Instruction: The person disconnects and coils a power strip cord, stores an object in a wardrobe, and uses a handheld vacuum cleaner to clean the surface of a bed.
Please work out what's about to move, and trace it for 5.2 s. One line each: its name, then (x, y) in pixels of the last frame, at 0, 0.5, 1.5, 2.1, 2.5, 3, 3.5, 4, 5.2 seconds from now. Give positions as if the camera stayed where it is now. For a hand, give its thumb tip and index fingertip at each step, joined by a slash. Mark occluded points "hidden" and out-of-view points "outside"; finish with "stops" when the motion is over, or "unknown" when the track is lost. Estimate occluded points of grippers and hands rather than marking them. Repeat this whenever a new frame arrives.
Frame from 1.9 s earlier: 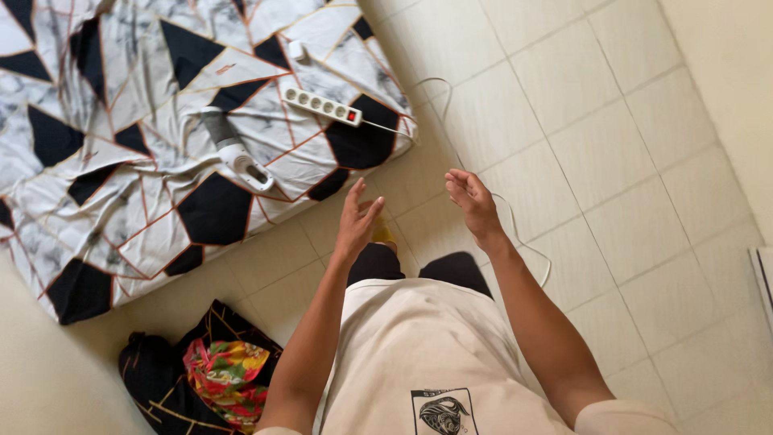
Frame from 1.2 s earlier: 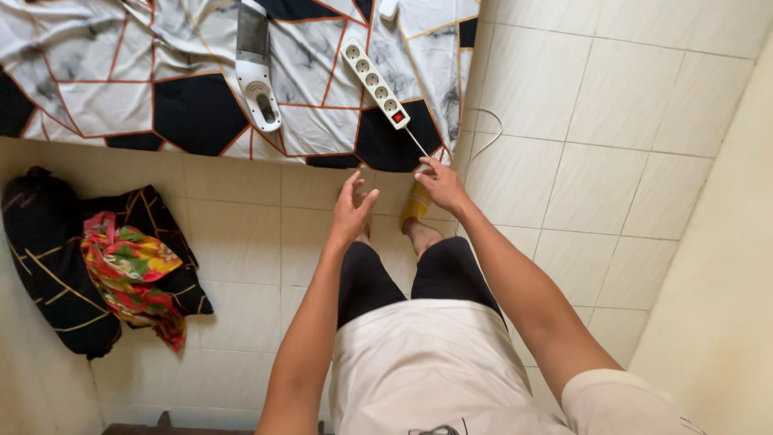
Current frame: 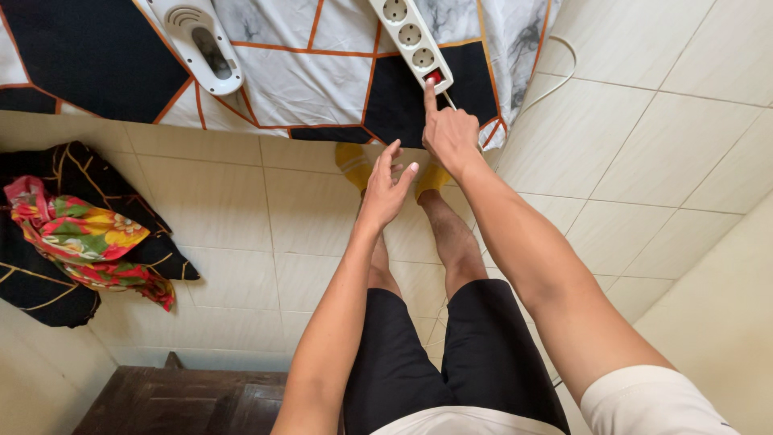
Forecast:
white power strip with cord: (406, 27) (406, 27) (430, 231) (612, 385) outside outside outside outside outside
left hand: (415, 167)/(397, 140) (402, 170)/(383, 143) (438, 239)/(476, 210) (572, 386)/(619, 352) (756, 381)/outside (725, 331)/(741, 330) outside outside outside
right hand: (436, 124)/(435, 75) (422, 102)/(454, 66) (498, 266)/(507, 232) (767, 363)/(727, 348) outside outside outside outside outside

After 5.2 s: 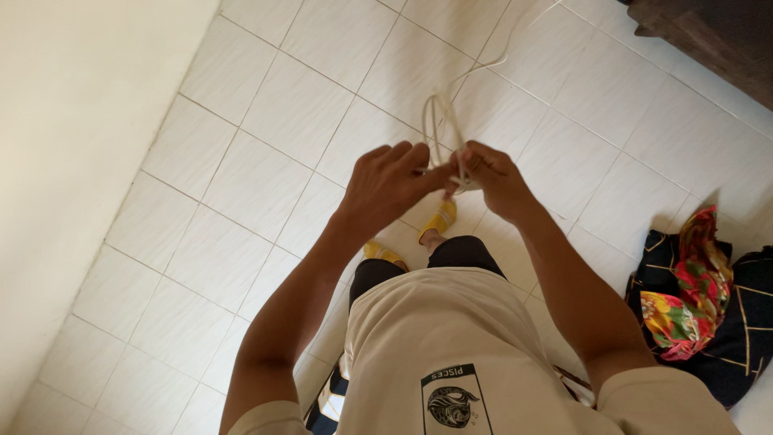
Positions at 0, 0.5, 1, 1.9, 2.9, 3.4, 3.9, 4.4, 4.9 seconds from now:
white power strip with cord: (465, 181) (527, 200) (623, 173) (604, 151) (698, 27) outside (608, 24) (678, 33) outside
left hand: (434, 180)/(446, 174) (425, 111)/(419, 112) (456, 113)/(459, 113) (601, 104)/(597, 71) outside outside outside outside outside
right hand: (468, 150)/(459, 174) (592, 147)/(576, 187) outside/(742, 166) (613, 121)/(604, 145) outside outside (632, 3)/(625, 22) outside outside

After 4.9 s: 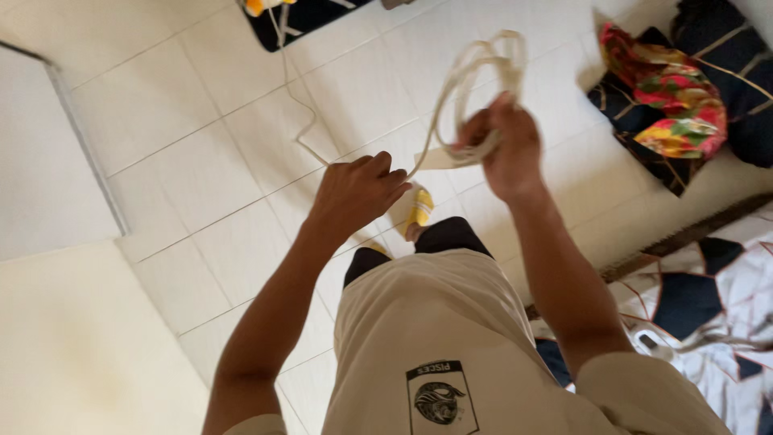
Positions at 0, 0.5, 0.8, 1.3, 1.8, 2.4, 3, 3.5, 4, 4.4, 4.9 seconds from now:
white power strip with cord: (449, 157) (499, 132) (528, 117) (554, 88) (489, 28) (462, 18) (400, 49) (415, 38) (408, 2) outside outside
left hand: (407, 184)/(399, 177) (488, 121)/(469, 69) (440, 68)/(417, 48) (387, 10)/(388, 11) (386, 24)/(378, 37) (417, 43)/(425, 35) (384, 22)/outside outside outside (303, 1)/outside outside
right hand: (506, 99)/(485, 124) (487, 83)/(470, 118) (520, 101)/(523, 113) (635, 22)/(628, 61) outside outside (398, 11)/(411, 53) (459, 11)/(456, 30) outside outside outside

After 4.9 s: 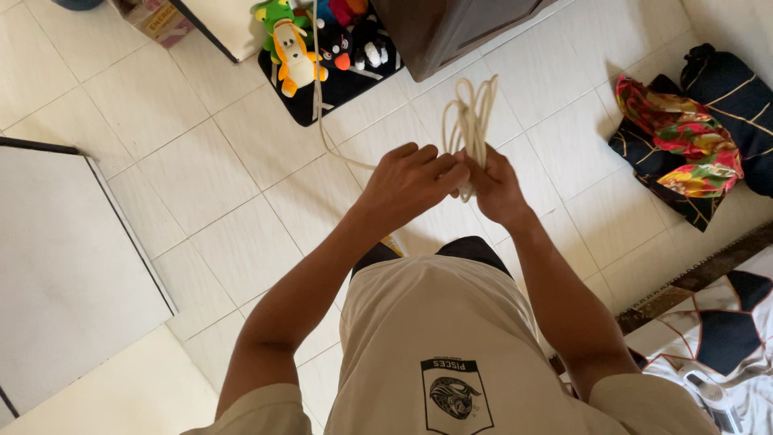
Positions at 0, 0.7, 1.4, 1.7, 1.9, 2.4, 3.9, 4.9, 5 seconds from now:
white power strip with cord: (467, 181) (479, 184) (425, 38) (390, 16) (386, 5) outside (355, 61) (356, 75) (356, 77)
left hand: (453, 182)/(452, 173) (366, 98)/(351, 94) outside/(385, 14) outside outside/(302, 12) outside/(316, 17) (303, 78)/(302, 76) (306, 92)/(299, 90) (304, 95)/(298, 94)
right hand: (464, 154)/(455, 167) (498, 189)/(508, 202) (479, 38)/(493, 43) (422, 26)/(427, 29) (384, 34)/(387, 37) (321, 61)/(325, 56) (361, 72)/(367, 83) (358, 78)/(370, 94) (356, 79)/(369, 95)

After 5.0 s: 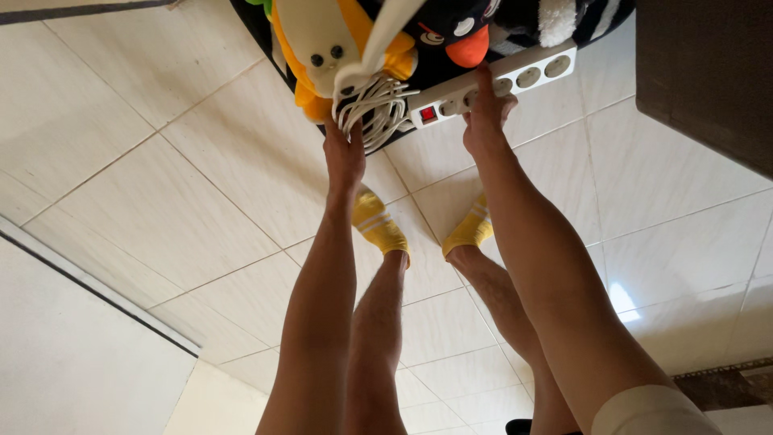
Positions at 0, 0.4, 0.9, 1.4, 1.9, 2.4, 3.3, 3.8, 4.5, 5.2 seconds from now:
white power strip with cord: (493, 87) (473, 105) (474, 89) (481, 87) (483, 85) (488, 90) stops
left hand: (357, 119)/(340, 104) (358, 123)/(326, 111) (348, 135)/(312, 117) (351, 139)/(324, 131) (360, 145)/(331, 138) (417, 244)/(379, 214) outside outside outside outside
right hand: (482, 64)/(495, 86) (453, 84)/(481, 108) (457, 70)/(482, 82) (470, 65)/(486, 88) (465, 87)/(486, 95) (453, 213)/(471, 187) outside outside outside outside

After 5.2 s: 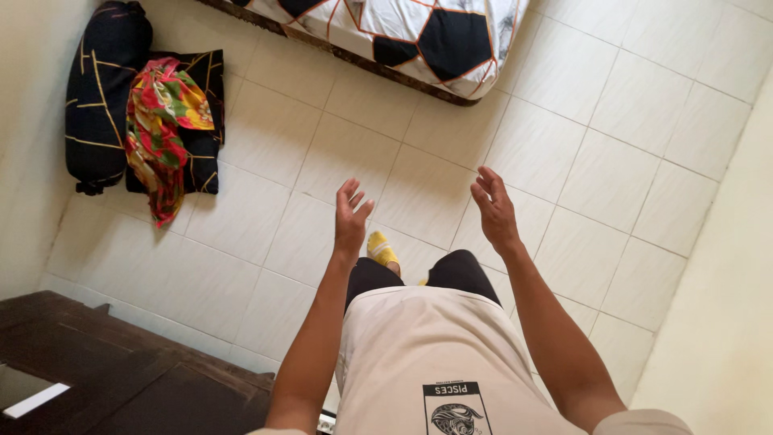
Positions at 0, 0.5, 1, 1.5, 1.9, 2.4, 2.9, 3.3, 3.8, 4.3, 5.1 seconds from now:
small white rounded case: hidden hidden hidden outside outside outside outside outside outside (192, 64) (21, 148)
left hand: (369, 202)/(353, 179) (415, 96)/(399, 77) (426, 9)/outside outside outside (411, 17)/(400, 21) outside outside outside (213, 81)/(197, 96) (58, 158)/(70, 169)
right hand: (474, 186)/(481, 168) (508, 77)/(512, 68) outside outside outside outside outside outside outside (217, 70)/(208, 78) (42, 148)/(58, 151)

